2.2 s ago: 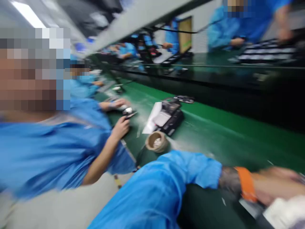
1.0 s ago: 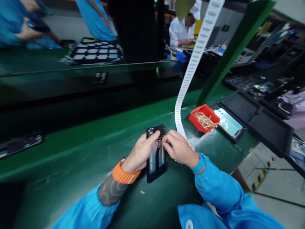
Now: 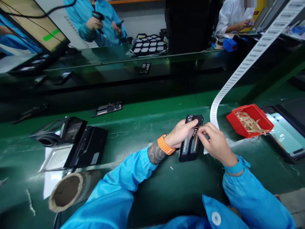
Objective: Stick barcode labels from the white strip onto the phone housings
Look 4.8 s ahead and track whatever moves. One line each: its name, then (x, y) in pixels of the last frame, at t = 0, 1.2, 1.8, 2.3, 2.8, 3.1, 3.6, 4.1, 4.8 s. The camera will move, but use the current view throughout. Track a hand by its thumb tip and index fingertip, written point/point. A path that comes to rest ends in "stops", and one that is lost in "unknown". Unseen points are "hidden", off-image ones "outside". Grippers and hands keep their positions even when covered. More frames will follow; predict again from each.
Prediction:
black phone housing: (191, 139) (187, 129) (190, 133) (191, 138) (191, 138) (192, 141) (187, 131) (187, 131) (189, 134)
long white barcode label strip: (237, 75) (237, 75) (237, 75) (237, 75) (237, 75) (237, 75) (237, 75) (237, 75) (247, 63)
left hand: (201, 120)/(200, 122) (186, 109)/(194, 115) (191, 112)/(199, 116) (197, 117)/(197, 121) (198, 117)/(198, 123) (201, 120)/(199, 125) (185, 111)/(195, 114) (184, 107)/(197, 113) (190, 109)/(202, 119)
right hand: (199, 132)/(198, 135) (217, 131)/(216, 133) (223, 122)/(222, 121) (191, 132)/(189, 134) (191, 132)/(188, 132) (192, 133)/(193, 137) (240, 123)/(239, 126) (269, 116)/(269, 116) (210, 126)/(214, 122)

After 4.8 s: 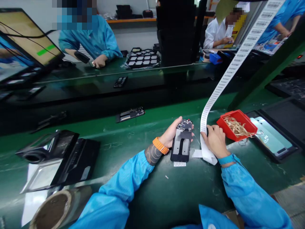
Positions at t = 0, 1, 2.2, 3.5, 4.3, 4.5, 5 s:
black phone housing: (182, 141) (186, 142) (168, 129) hidden (166, 151) (167, 151) (168, 153)
long white barcode label strip: (228, 76) (231, 82) (214, 91) stops
small white sticker sheet: (180, 163) (180, 163) (180, 163) (180, 163) (182, 148) stops
small barcode label: hidden (206, 131) (169, 154) hidden hidden hidden hidden
left hand: (182, 117)/(193, 125) (195, 126)/(202, 124) (175, 110)/(177, 113) unknown
right hand: (203, 131)/(206, 127) (204, 132)/(208, 131) (167, 154)/(172, 158) (185, 136)/(188, 134) (188, 138)/(191, 140) (189, 139)/(190, 137) (191, 136)/(188, 136)

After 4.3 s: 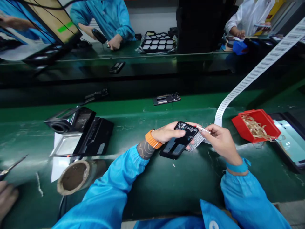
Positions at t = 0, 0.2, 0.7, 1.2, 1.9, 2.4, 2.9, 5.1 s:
black phone housing: (179, 141) (180, 140) (180, 142) (182, 144) (182, 145) (181, 146) (185, 142) (197, 146)
small white sticker sheet: (195, 140) (196, 141) (196, 142) (193, 147) hidden hidden hidden (188, 151)
left hand: (186, 133)/(201, 128) (191, 136)/(202, 129) (191, 128)/(200, 130) (193, 121)/(198, 133) (181, 110)/(204, 119) (175, 109)/(202, 119) (177, 110)/(200, 114) (201, 124)/(199, 120)
right hand: (201, 131)/(203, 134) (202, 133)/(203, 130) (205, 129)/(201, 129) (202, 129)/(198, 131) (206, 129)/(203, 131) (209, 129)/(215, 119) (206, 131)/(206, 134) (184, 145)/(195, 149)

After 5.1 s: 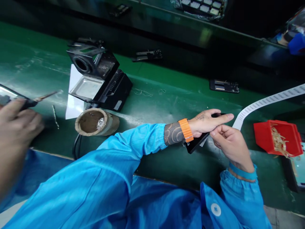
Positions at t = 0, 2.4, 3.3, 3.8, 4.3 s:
black phone housing: (200, 137) (189, 36) stops
black phone housing: (224, 86) (240, 91) (221, 129) (218, 123) (216, 118)
tan adhesive liner strip: hidden hidden hidden (218, 128) (225, 128)
left hand: (233, 116)/(226, 112) (238, 93)/(239, 80) (233, 123)/(231, 115) (230, 114)/(230, 111) (228, 106)/(226, 105)
right hand: (209, 131)/(215, 138) (248, 131)/(244, 134) (241, 119)/(228, 118) (230, 125)/(225, 122) (230, 132)/(228, 134)

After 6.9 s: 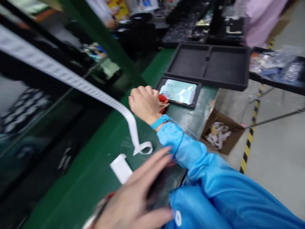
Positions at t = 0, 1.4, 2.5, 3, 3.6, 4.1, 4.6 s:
black phone housing: hidden (96, 168) (105, 169) (103, 170) (85, 177) (83, 177) (78, 171)
long white barcode label strip: (81, 84) (41, 74) outside outside stops
small barcode label: hidden (132, 131) (111, 145) (109, 146) (74, 209) (77, 215) hidden
left hand: (184, 211)/(179, 155) (75, 157)/(107, 145) (82, 153)/(102, 147) (81, 154)/(95, 150) (79, 159)/(72, 163) (78, 160)/(68, 172) (48, 173)/(73, 164)
right hand: (131, 98)/(134, 99) (131, 132)/(131, 131) (114, 142)/(113, 145) (114, 144)/(112, 147) (70, 208)/(84, 202) (70, 215)/(86, 207) (89, 183)/(93, 171)

